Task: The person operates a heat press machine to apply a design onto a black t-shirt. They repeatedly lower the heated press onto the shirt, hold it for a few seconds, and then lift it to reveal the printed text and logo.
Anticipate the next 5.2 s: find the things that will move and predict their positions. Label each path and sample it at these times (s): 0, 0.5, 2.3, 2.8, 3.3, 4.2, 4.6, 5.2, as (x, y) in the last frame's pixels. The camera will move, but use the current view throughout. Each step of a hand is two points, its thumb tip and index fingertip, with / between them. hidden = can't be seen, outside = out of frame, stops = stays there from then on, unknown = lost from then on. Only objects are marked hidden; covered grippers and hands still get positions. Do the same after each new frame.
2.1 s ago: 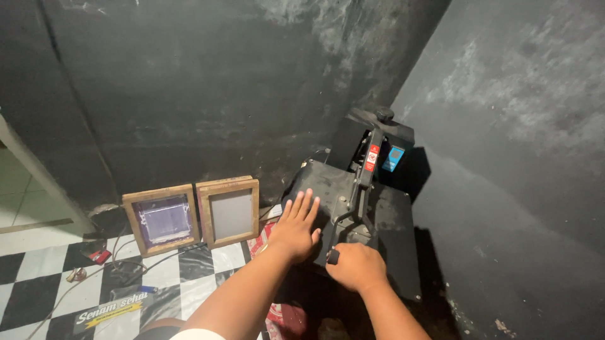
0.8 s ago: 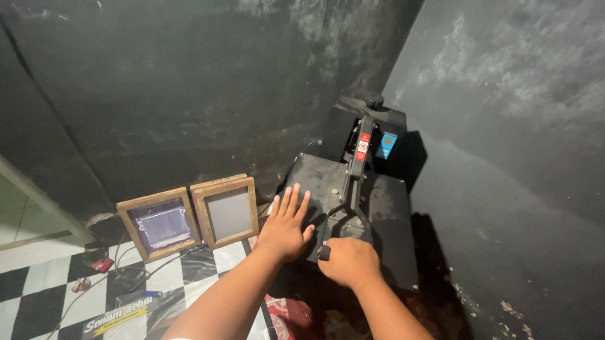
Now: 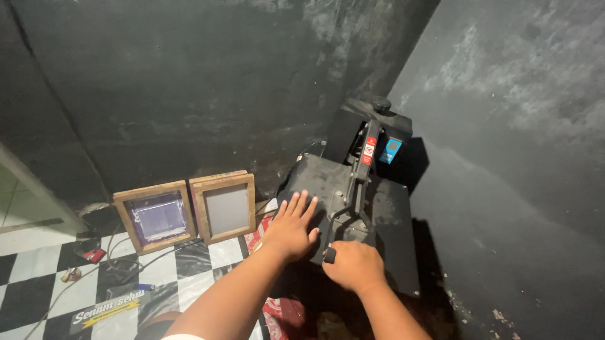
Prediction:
left hand: (317, 228)/(315, 199) (319, 227)/(318, 197) outside unknown
right hand: (332, 260)/(337, 265) (331, 258)/(336, 265) (334, 259)/(339, 265) (337, 261)/(342, 266) (328, 262)/(335, 260) (331, 262)/(337, 264) (335, 252)/(347, 254) (415, 282)/(411, 265)

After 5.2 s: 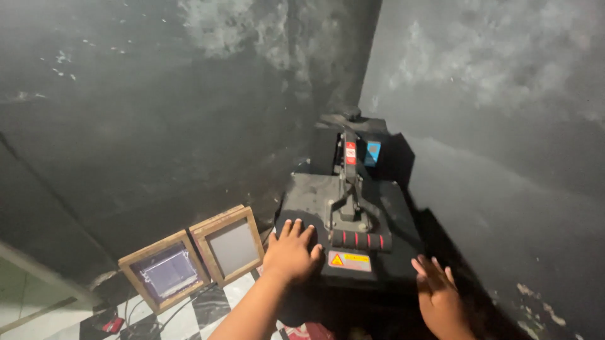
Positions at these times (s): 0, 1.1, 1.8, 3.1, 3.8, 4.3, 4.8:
black heat press lid with lever handle: (347, 222) (362, 181) (366, 174) stops
left hand: (319, 246)/(311, 226) (294, 169)/(293, 171) (319, 289)/(311, 261) (311, 300)/(309, 273) (311, 305)/(311, 274) stops
right hand: (421, 278)/(414, 261) (457, 188)/(444, 188) (373, 292)/(368, 270) (371, 304)/(362, 283) stops

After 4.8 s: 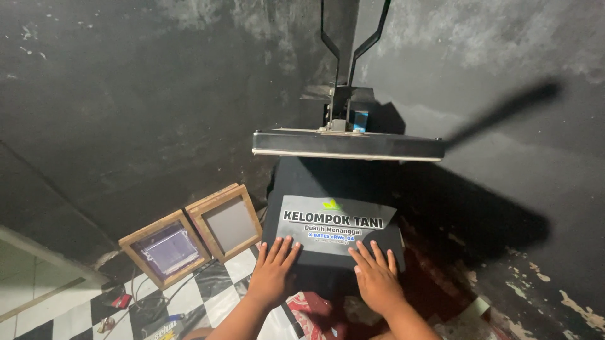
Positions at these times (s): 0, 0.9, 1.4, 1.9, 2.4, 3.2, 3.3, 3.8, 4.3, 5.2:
black heat press lid with lever handle: (347, 144) (348, 146) (346, 157) (334, 194) (334, 198) stops
left hand: (296, 274)/(298, 245) (252, 153)/(240, 173) (253, 157)/(256, 159) (261, 219)/(253, 239) (259, 225)/(253, 244) (262, 233)/(258, 254) (261, 234)/(259, 252) (299, 210)/(286, 191) (303, 214)/(291, 198) (306, 218)/(298, 202)
right hand: (358, 269)/(350, 251) (448, 159)/(449, 164) (434, 157)/(439, 170) (407, 224)/(414, 244) (407, 232)/(412, 250) (405, 240)/(411, 258) (407, 238)/(411, 259) (367, 219)/(373, 199) (363, 227)/(366, 206) (366, 228)/(361, 207)

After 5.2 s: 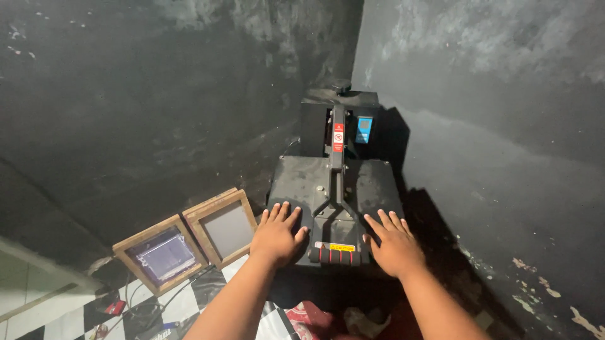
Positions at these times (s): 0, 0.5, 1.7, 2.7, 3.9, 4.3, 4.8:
left hand: (307, 228)/(298, 210) (305, 226)/(298, 196) (307, 228)/(301, 209) (308, 230)/(302, 209) (308, 228)/(302, 197) (307, 229)/(304, 204) (309, 228)/(302, 198)
right hand: (370, 239)/(365, 216) (368, 238)/(374, 204) (363, 238)/(365, 216) (362, 241)/(364, 217) (363, 242)/(371, 206) (363, 241)/(365, 212) (363, 241)/(369, 207)

